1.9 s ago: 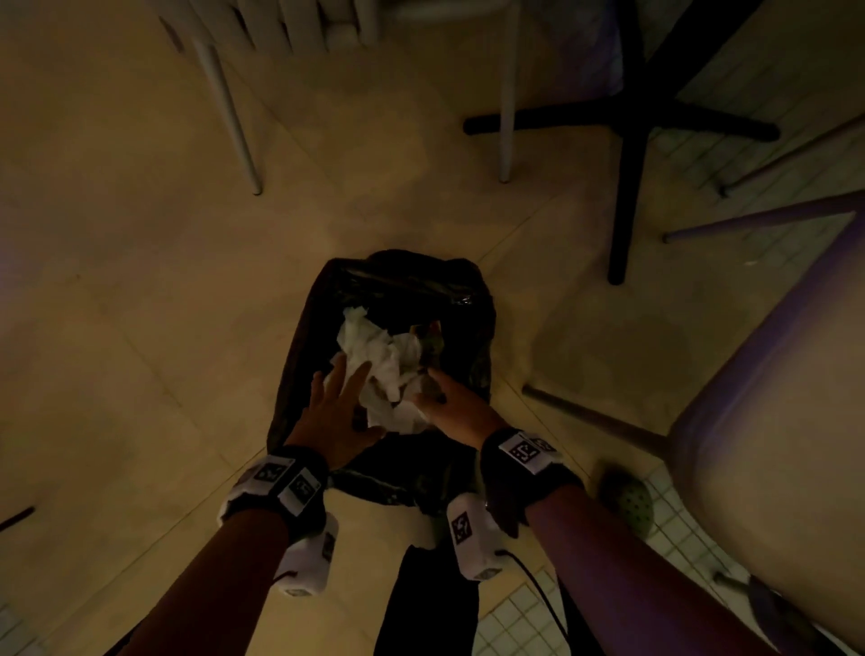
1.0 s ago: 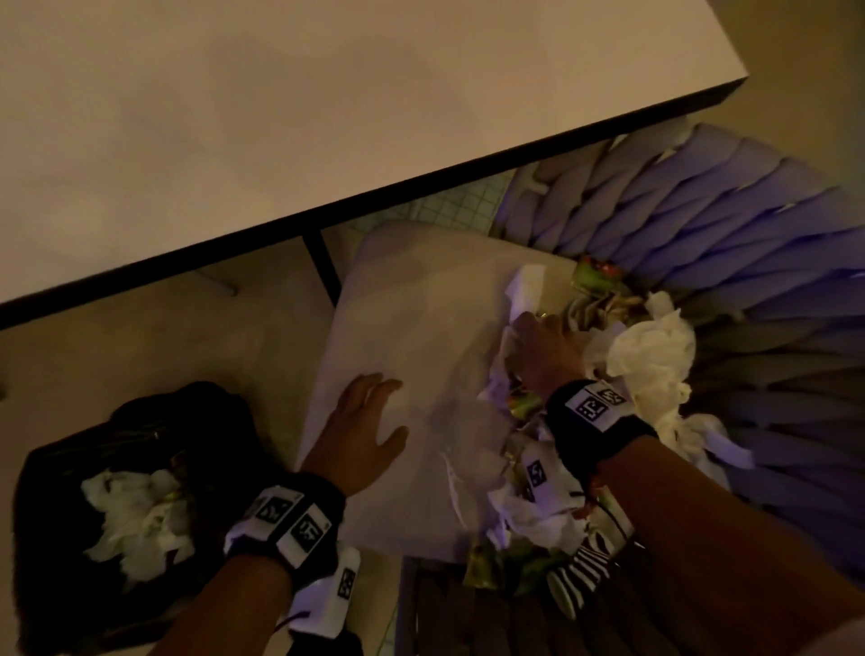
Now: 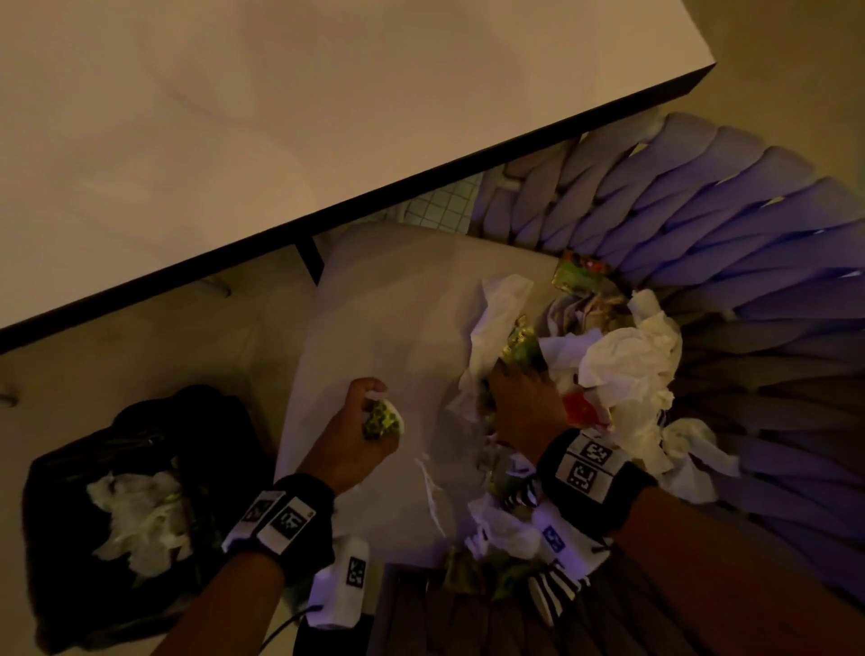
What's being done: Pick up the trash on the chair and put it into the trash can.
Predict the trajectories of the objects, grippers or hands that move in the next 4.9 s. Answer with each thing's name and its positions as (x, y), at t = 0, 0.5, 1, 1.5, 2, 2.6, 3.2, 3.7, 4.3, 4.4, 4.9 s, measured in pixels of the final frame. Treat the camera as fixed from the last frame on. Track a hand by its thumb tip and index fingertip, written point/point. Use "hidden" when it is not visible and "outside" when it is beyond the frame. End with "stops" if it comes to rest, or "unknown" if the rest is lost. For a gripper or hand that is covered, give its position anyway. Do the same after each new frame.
green patterned wrapper: (381, 419) (268, 449) (124, 576) (152, 523) (143, 525) stops
small green and gold wrapper: (383, 431) (313, 444) (162, 536) hidden hidden hidden hidden hidden hidden hidden hidden
long white tissue: (495, 325) (495, 325) (495, 325) (495, 325) (495, 325) (416, 390) (453, 457) (426, 466) (329, 526) (295, 540) (95, 597)
green wrapper with white tissue: (489, 561) (489, 561) (489, 561) (489, 561) (489, 561) (489, 561) (489, 561) (478, 569) (469, 550) (437, 512) (192, 512)
left hand: (396, 437)/(388, 391) (267, 455)/(259, 429) (80, 587)/(85, 602) (64, 573)/(47, 563) (214, 449)/(198, 415) (432, 415)/(416, 346) (438, 492)/(463, 464) (415, 470)/(432, 462) (331, 485)/(334, 494) (296, 488)/(306, 495) (74, 568)/(95, 556)
right hand: (487, 409)/(495, 386) (328, 439)/(324, 428) (172, 540)/(180, 530) (125, 560)/(160, 524) (368, 381)/(369, 350) (406, 400)/(420, 382) (492, 544)/(489, 531) (481, 548)/(459, 524) (437, 536)/(438, 500) (406, 503)/(416, 484) (124, 517)/(127, 503)

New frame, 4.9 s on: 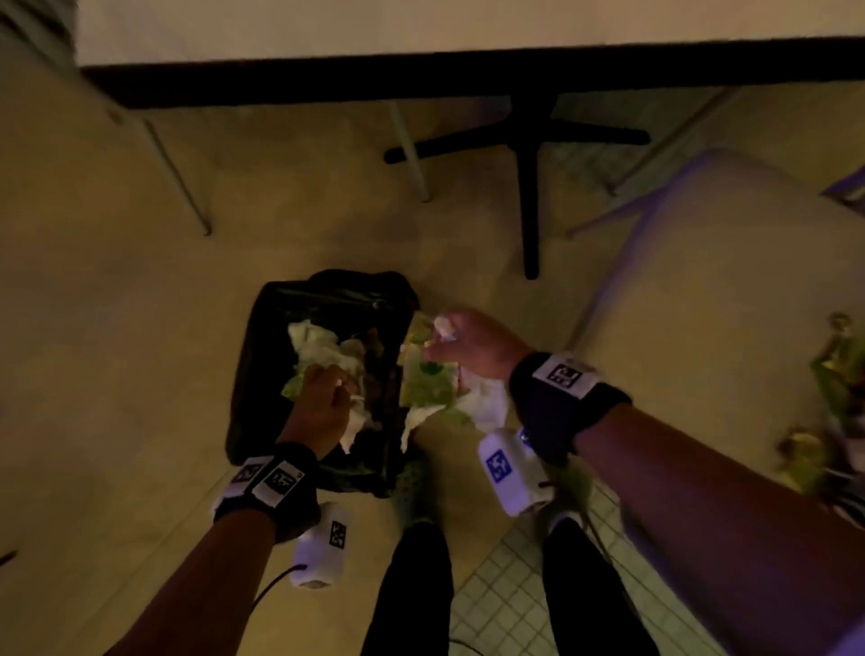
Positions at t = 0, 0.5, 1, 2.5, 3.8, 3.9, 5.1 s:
long white tissue: (353, 422) (280, 400) hidden hidden hidden hidden hidden
green wrapper with white tissue: (435, 381) (337, 377) (320, 354) (320, 354) (320, 354) (320, 354) hidden
large crumpled white tissue: outside outside outside (726, 316) (308, 378) (307, 387) (316, 359)
crushed red and white paper cup: outside outside outside (831, 527) (401, 380) (381, 390) hidden
left hand: (340, 388)/(350, 385) (296, 403)/(270, 361) (412, 367)/(407, 333) (793, 309)/(812, 302) (283, 375)/(268, 364) (274, 372)/(241, 378) (729, 348)/(691, 323)
right hand: (420, 355)/(432, 343) (309, 380)/(333, 352) (496, 336)/(490, 328) (856, 462)/(843, 411) (398, 343)/(407, 348) (378, 356)/(388, 365) outside

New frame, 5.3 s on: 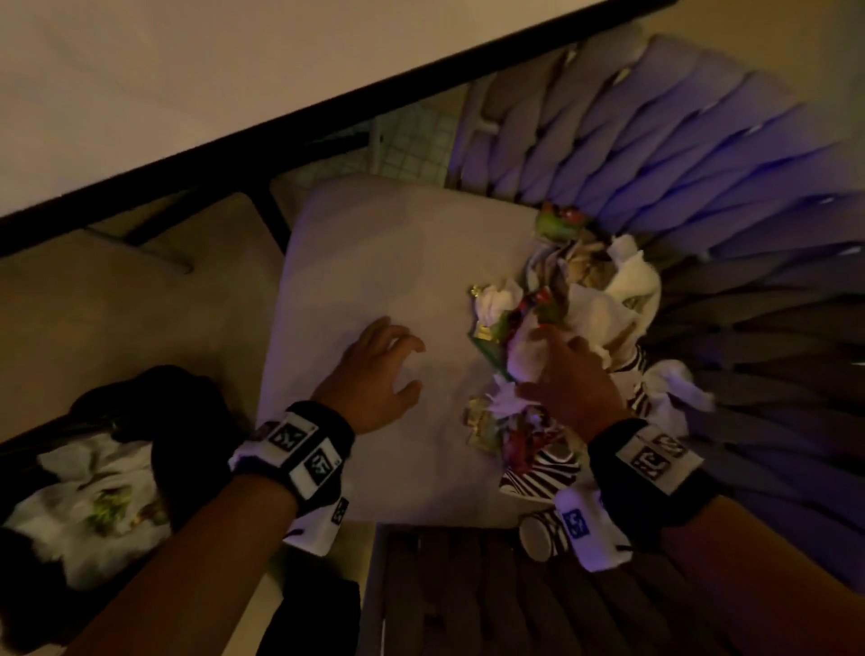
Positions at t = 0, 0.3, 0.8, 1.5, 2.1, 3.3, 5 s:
crushed red and white paper cup: (527, 354) (504, 358) (409, 338) (342, 374) (190, 422) (109, 465) (109, 465)
red wrapper with white tissue: (524, 429) (524, 429) (508, 426) (500, 407) (224, 390) (84, 525) (84, 525)
green-orange wrapper with tissue wad: (496, 310) (496, 310) (496, 310) (496, 310) (496, 310) (496, 310) (519, 331)
left hand: (419, 386)/(419, 351) (490, 393)/(478, 336) (428, 364)/(430, 304) (362, 399)/(351, 338) (191, 449)/(157, 400) (83, 532)/(82, 485) (481, 414)/(480, 352)
right hand: (519, 391)/(537, 337) (527, 352)/(527, 346) (508, 421)/(496, 375) (495, 425)/(491, 399) (128, 419)/(159, 366) (105, 470)/(128, 462) (514, 378)/(516, 348)

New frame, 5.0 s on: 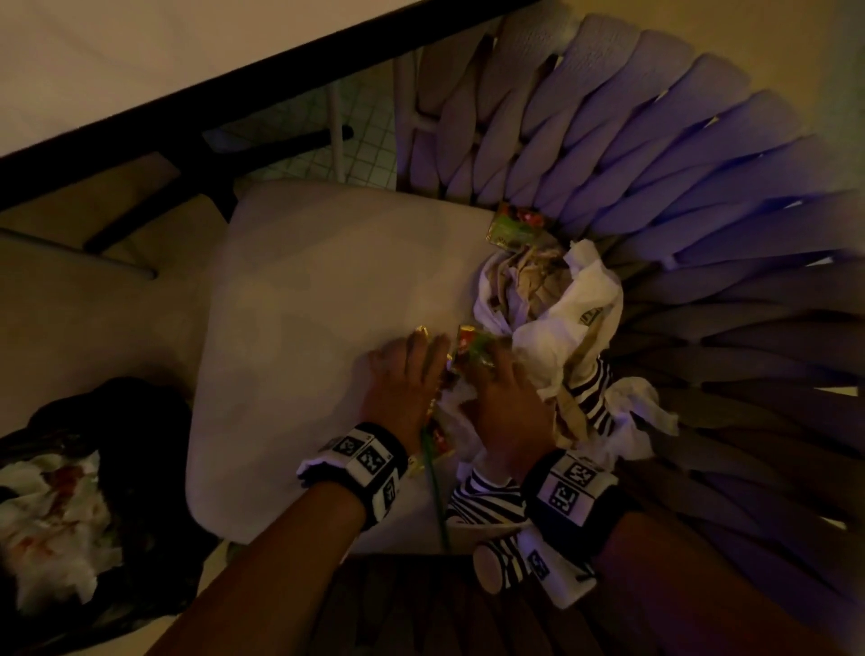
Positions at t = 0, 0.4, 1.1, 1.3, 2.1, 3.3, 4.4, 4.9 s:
green straw with yellow-green wrapper: (431, 446) (431, 457) (416, 454) (373, 451) outside outside hidden hidden
green-orange wrapper with tissue wad: (472, 345) (470, 352) (471, 380) (451, 374) outside hidden hidden hidden
white tissue piece: (487, 300) (487, 300) (487, 300) (487, 300) (487, 300) (487, 300) (487, 300) (470, 323)
white tissue piece: (543, 345) (543, 345) (543, 345) (543, 345) (543, 345) (543, 345) (527, 374) (465, 394)
left hand: (431, 435)/(434, 367) (422, 422)/(431, 393) (406, 457)/(415, 452) (365, 451)/(369, 449) outside (78, 499)/(26, 432) (459, 423)/(480, 361) (437, 383)/(447, 343)
right hand: (464, 396)/(470, 363) (451, 397)/(454, 367) (475, 380)/(472, 361) (450, 381)/(464, 382) outside (245, 406)/(266, 365) (432, 423)/(436, 414) (495, 397)/(491, 372)

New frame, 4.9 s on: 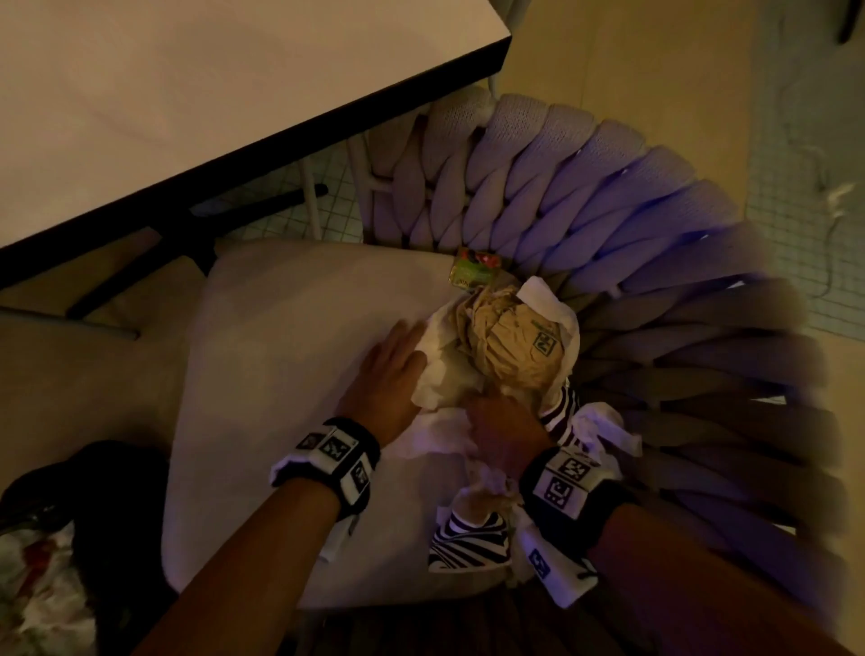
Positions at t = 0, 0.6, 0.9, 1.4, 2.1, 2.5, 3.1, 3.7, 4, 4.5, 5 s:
white tissue piece: (435, 363) (302, 397) (64, 486) outside outside hidden hidden hidden hidden hidden hidden
white tissue piece: (439, 431) (421, 421) (231, 455) outside outside hidden hidden hidden hidden hidden hidden
crumpled brown paper bag: (511, 338) (511, 338) (511, 338) (511, 338) (511, 338) (511, 338) (445, 346) (281, 422) (239, 431) (7, 556) outside
green and red snack packet: (476, 268) (476, 268) (476, 268) (476, 268) (476, 268) (476, 268) (476, 268) (471, 266) (456, 278) (162, 432) outside
left hand: (409, 423)/(417, 383) (310, 411)/(297, 401) (94, 481)/(89, 459) outside outside (63, 518)/(80, 485) (372, 419)/(360, 377) (283, 412)/(282, 383) (247, 415)/(242, 390) (2, 543)/outside outside
right hand: (468, 432)/(463, 408) (409, 407)/(409, 401) (249, 414)/(220, 447) outside outside (326, 380)/(345, 350) (438, 382)/(453, 355) (453, 263)/(479, 269) (455, 278)/(469, 279) (171, 418)/(188, 409) (17, 633)/(25, 618)

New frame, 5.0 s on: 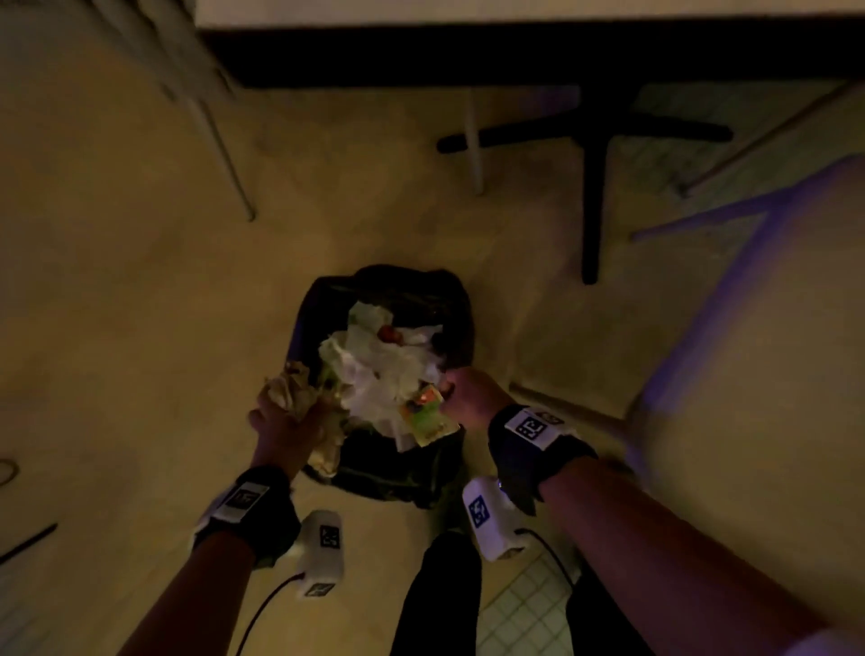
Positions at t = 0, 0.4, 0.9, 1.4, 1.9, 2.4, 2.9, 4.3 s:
crumpled brown paper bag: (305, 410) (345, 408) (506, 446) hidden hidden hidden hidden hidden
green and red snack packet: (427, 414) (410, 404) hidden hidden hidden hidden hidden hidden
crumpled brown and white napkin: outside outside outside outside outside outside (782, 366) (419, 447)
flattened zebra-striped paper cup: outside outside outside outside outside outside outside (441, 408)
left hand: (328, 404)/(274, 389) (335, 414)/(278, 365) (581, 339)/(503, 251) outside outside outside (735, 324)/(763, 325) (452, 358)/(427, 322)
right hand: (449, 401)/(441, 391) (427, 417)/(433, 390) outside outside outside outside outside (673, 394)/(660, 362)

